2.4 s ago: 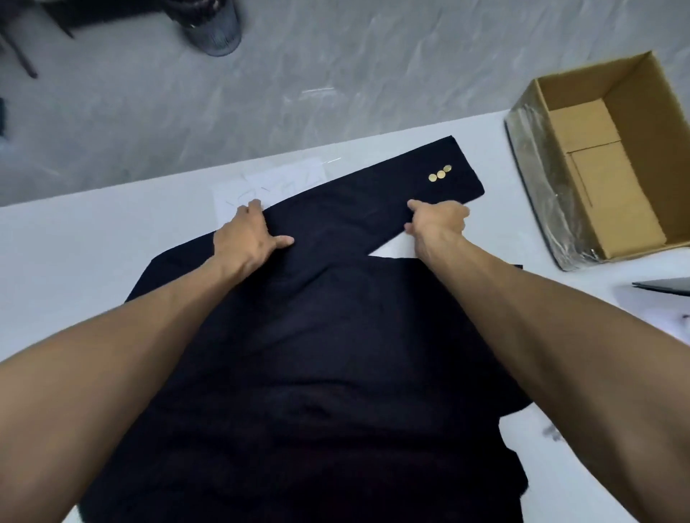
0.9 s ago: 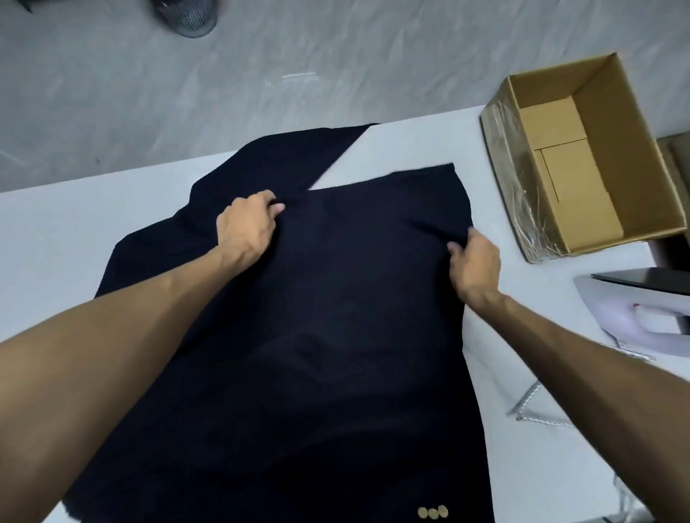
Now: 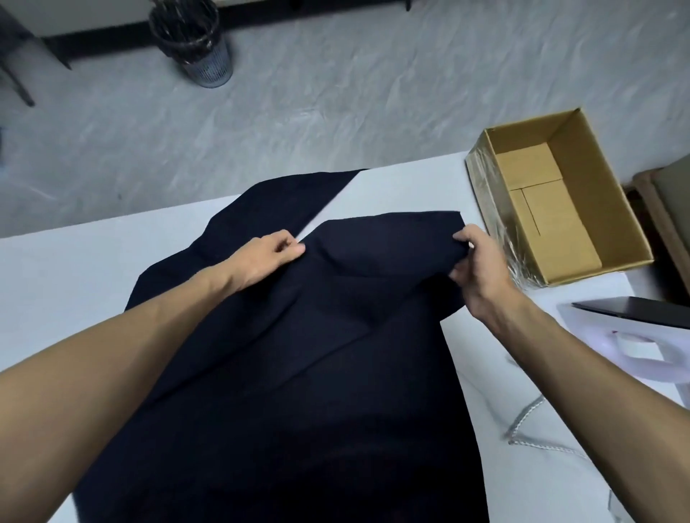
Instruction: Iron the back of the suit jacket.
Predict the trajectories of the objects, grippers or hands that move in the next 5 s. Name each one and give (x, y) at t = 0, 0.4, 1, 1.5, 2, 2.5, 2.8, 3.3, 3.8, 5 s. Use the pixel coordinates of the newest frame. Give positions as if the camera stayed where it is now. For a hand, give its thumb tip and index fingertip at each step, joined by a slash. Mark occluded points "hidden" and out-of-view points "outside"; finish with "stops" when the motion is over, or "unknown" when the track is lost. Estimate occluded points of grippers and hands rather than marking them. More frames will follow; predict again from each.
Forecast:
navy suit jacket: (296, 372) (294, 376) (288, 363) (312, 353) (322, 351) (324, 346) (307, 361) (310, 372) (308, 375) (301, 368)
left hand: (302, 250)/(293, 258) (261, 226)/(261, 240) (343, 299)/(348, 268) (350, 279)/(339, 249) (323, 337)/(310, 303) (151, 456)/(117, 495) (127, 469)/(101, 489) (147, 481)/(156, 480) (196, 483)/(199, 489) (152, 505)/(154, 477)
right hand: (451, 237)/(449, 238) (461, 211)/(458, 226) (431, 277)/(446, 277) (474, 294)/(476, 301) (477, 313)/(479, 280) (253, 498)/(269, 450) (290, 506)/(305, 500) outside (435, 496)/(467, 487) (484, 423)/(485, 429)

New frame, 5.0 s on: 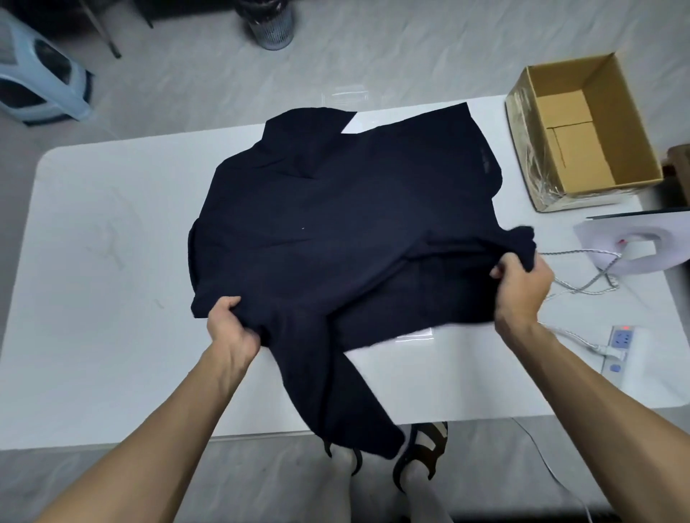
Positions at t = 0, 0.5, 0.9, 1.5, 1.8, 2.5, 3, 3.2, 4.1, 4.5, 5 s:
navy suit jacket: (356, 237) (352, 243) (354, 254) (353, 252) (353, 252) (331, 249) (328, 255) (346, 259) stops
left hand: (248, 300)/(248, 287) (254, 331)/(252, 326) (248, 340)/(229, 348) (273, 350)/(249, 317) (266, 296)/(239, 270) (193, 274)/(213, 278) (191, 274)/(172, 255) (208, 225)/(207, 219) (251, 195)/(238, 173) (254, 200)/(240, 175) (422, 282)/(411, 243)
right hand: (501, 267)/(501, 268) (467, 311)/(467, 323) (477, 353)/(477, 361) (347, 338)/(353, 300) (296, 290)/(296, 260) (245, 286)/(242, 256) (222, 283)/(215, 264) (239, 227)/(241, 199) (300, 188)/(306, 163) (344, 256)/(343, 235) (522, 279)/(509, 271)

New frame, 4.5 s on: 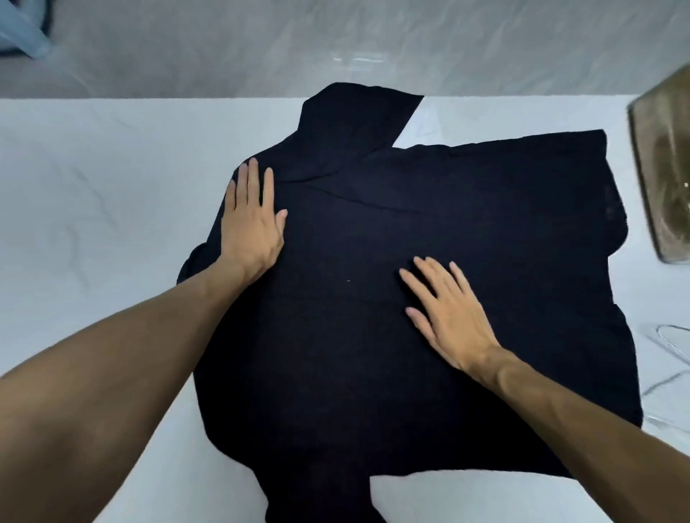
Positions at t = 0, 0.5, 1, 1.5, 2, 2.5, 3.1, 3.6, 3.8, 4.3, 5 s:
white corded iron: outside outside outside outside (454, 232) (264, 266) (261, 262) (251, 274) (257, 273) (276, 242) (289, 238)
left hand: (289, 212)/(271, 173) (541, 368)/(520, 303) (580, 413)/(574, 324) (583, 345)/(562, 315) (286, 280)/(269, 267) (195, 251)/(192, 232) (179, 261)/(187, 242) (174, 265)/(172, 243) (177, 263)/(173, 243) (188, 259)/(182, 238) (187, 261)/(187, 237)
right hand: (415, 307)/(412, 273) outside outside outside (481, 208)/(501, 208) (242, 246)/(224, 210) (237, 241)/(224, 208) (223, 261)/(202, 224) (232, 265)/(196, 224) (260, 220)/(230, 179) (269, 217)/(245, 176)

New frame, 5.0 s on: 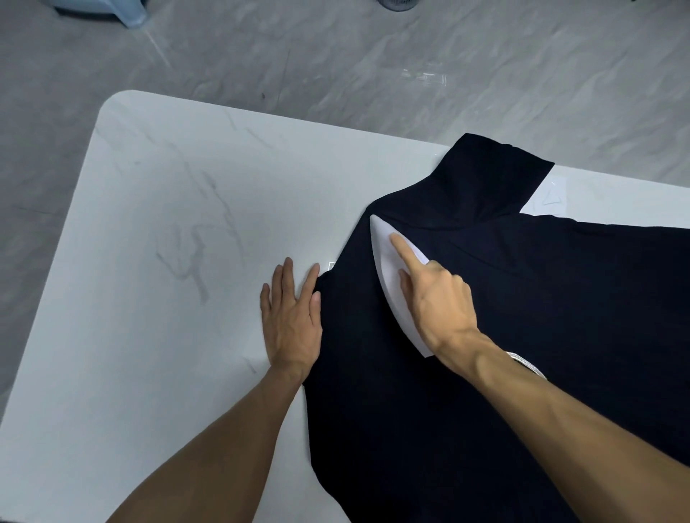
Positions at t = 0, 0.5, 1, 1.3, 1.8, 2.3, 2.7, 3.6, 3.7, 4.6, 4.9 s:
white corded iron: (403, 283) (403, 280) (413, 283) (448, 283) (433, 296) (465, 299) (506, 289) (487, 315) (506, 310) (571, 288) (539, 280)
left hand: (309, 292)/(307, 265) (357, 276)/(354, 245) (357, 274)/(348, 245) (364, 273)/(349, 244) (359, 273)/(349, 244) (413, 266)/(403, 233) (414, 267)/(402, 234) (412, 266)/(401, 232) (412, 267)/(403, 233) (469, 252)/(461, 217) (465, 251)/(461, 218)
right hand: (414, 273)/(398, 230) (415, 271)/(404, 221) (424, 273)/(413, 225) (462, 270)/(453, 226) (452, 285)/(444, 240) (479, 279)/(473, 240) (524, 269)/(513, 231) (498, 298)/(487, 256) (519, 294)/(505, 253) (596, 271)/(594, 228) (549, 264)/(553, 222)

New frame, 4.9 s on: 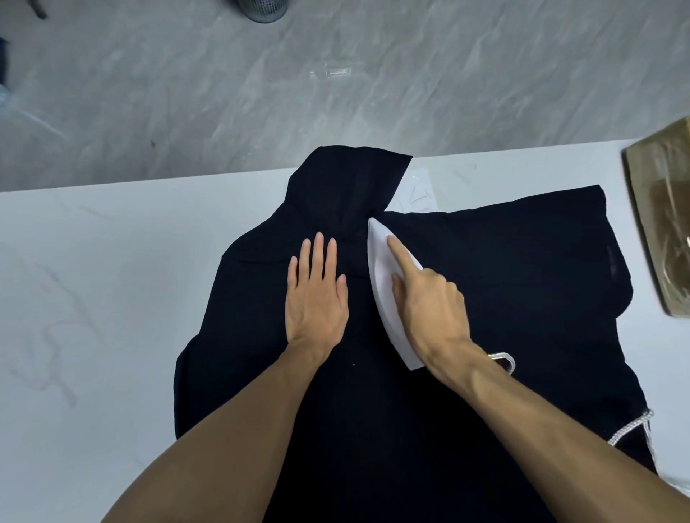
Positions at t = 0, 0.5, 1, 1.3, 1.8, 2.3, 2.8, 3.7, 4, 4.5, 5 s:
white corded iron: (399, 293) (412, 285) (446, 270) (419, 293) (459, 288) (487, 272) (461, 279) (524, 274) (529, 275) (528, 267) (551, 257)
left hand: (336, 273)/(323, 241) (338, 274)/(323, 240) (344, 274)/(324, 241) (343, 274)/(322, 240) (374, 271)/(365, 237) (402, 264)/(383, 231) (398, 264)/(380, 232) (396, 265)/(381, 235) (459, 247)/(446, 215) (454, 246)/(440, 215) (465, 247)/(453, 215)
right hand: (406, 274)/(397, 230) (418, 264)/(409, 220) (458, 240)/(450, 200) (448, 277)/(422, 229) (466, 261)/(459, 225) (508, 253)/(487, 213) (472, 265)/(453, 220) (533, 242)/(526, 205) (542, 259)/(542, 215) (540, 240)/(542, 202) (554, 231)/(553, 196)

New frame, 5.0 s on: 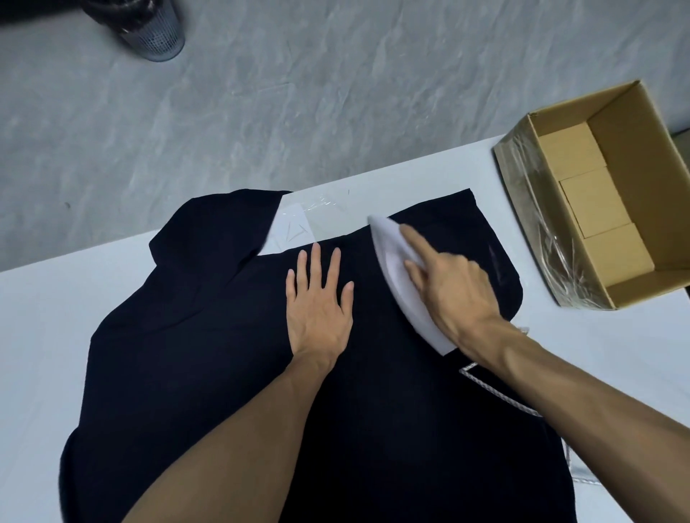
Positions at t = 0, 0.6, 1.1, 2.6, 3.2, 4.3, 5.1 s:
white corded iron: (413, 284) (456, 261) (471, 250) (407, 295) (366, 303) (455, 263) (496, 251)
left hand: (344, 281)/(328, 250) (352, 284)/(328, 251) (339, 280)/(316, 251) (314, 289)/(307, 252) (264, 325)/(234, 292) (384, 286)/(364, 250) (384, 287)/(359, 250)
right hand: (411, 257)/(405, 222) (458, 231)/(461, 201) (463, 227)/(466, 190) (408, 268)/(406, 224) (377, 275)/(358, 238) (458, 232)/(456, 199) (504, 221)/(508, 192)

